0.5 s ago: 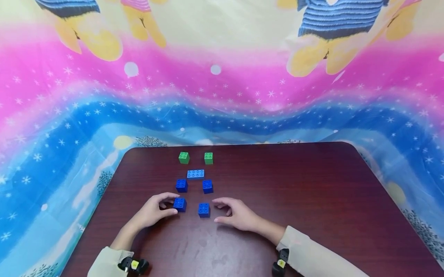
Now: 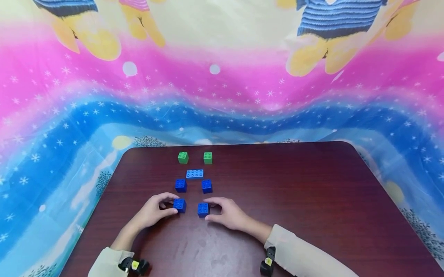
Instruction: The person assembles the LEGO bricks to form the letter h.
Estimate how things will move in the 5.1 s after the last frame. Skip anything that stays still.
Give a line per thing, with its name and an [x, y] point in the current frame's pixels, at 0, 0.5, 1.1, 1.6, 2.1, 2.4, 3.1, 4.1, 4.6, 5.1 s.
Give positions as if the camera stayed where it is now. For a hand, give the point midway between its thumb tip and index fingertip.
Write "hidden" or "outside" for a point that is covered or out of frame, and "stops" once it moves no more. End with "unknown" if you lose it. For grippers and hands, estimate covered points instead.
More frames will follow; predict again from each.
dark blue square brick: [180, 205] [180, 205] [180, 206] [185, 202] [200, 194] [213, 191] [238, 193] [252, 198] stops
dark blue square brick: [203, 210] [205, 209] [229, 208] [250, 205] stops
left hand: [180, 205] [180, 206] [180, 205] [186, 202] [201, 194] [214, 191] [240, 194] [255, 199] stops
right hand: [206, 211] [206, 210] [231, 208] [253, 204] stops

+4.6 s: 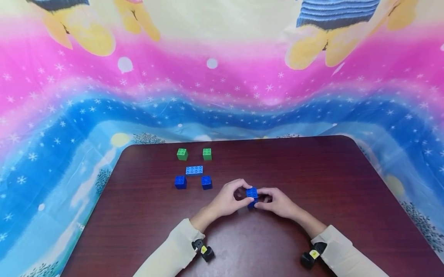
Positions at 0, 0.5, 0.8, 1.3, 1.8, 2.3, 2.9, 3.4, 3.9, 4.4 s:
left hand: [255, 195] [256, 195] [256, 195] [257, 196] [257, 196] [257, 198] [256, 199] [255, 200] [235, 194] [200, 184]

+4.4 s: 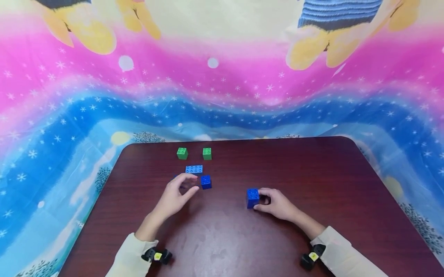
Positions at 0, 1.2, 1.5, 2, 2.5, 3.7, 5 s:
dark blue square brick: [253, 195] [264, 195] stops
dark blue square brick: [252, 204] [262, 203] stops
left hand: [199, 184] [177, 181] [178, 182] [180, 182] stops
right hand: [256, 205] [267, 204] [267, 204] [275, 195] [268, 186] [216, 190] [207, 180]

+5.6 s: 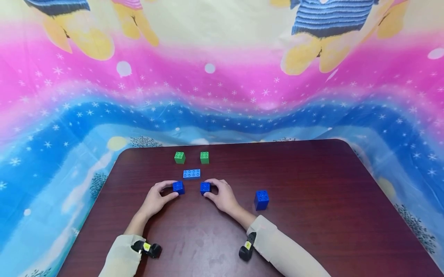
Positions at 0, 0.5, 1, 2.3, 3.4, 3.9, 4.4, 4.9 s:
dark blue square brick: [178, 188] [178, 188] [177, 188] [204, 190] [217, 194] stops
dark blue square brick: [205, 189] [213, 196] [218, 200] stops
left hand: [179, 189] [179, 188] [177, 187] [205, 189] [219, 195] stops
right hand: [206, 189] [213, 196] [219, 202] stops

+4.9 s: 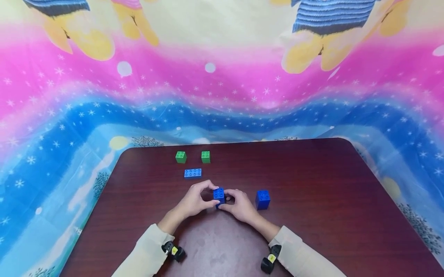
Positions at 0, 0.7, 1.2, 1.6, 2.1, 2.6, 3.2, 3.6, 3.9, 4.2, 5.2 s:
right hand: [221, 202] [221, 202] [222, 202] [223, 202] [228, 206] [236, 217] [266, 230] [287, 216] [285, 201] [274, 201] [261, 200]

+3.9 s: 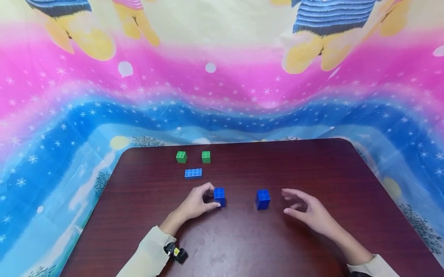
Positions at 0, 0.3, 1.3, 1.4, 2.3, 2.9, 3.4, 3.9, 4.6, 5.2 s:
dark blue square brick: [262, 205] [262, 205] [260, 205] [260, 204] [258, 199] stops
dark blue square brick: [219, 194] [219, 194] [219, 194] [220, 194] [233, 193] [240, 191] stops
dark blue square brick: [222, 203] [222, 203] [222, 203] [222, 203] [235, 202] [242, 200] stops
left hand: [219, 201] [220, 201] [221, 201] [222, 201] [235, 200] [241, 198] [243, 197] [243, 197] [235, 195] [205, 183]
right hand: [285, 201] [274, 201] [261, 200] [261, 199] [259, 193] stops

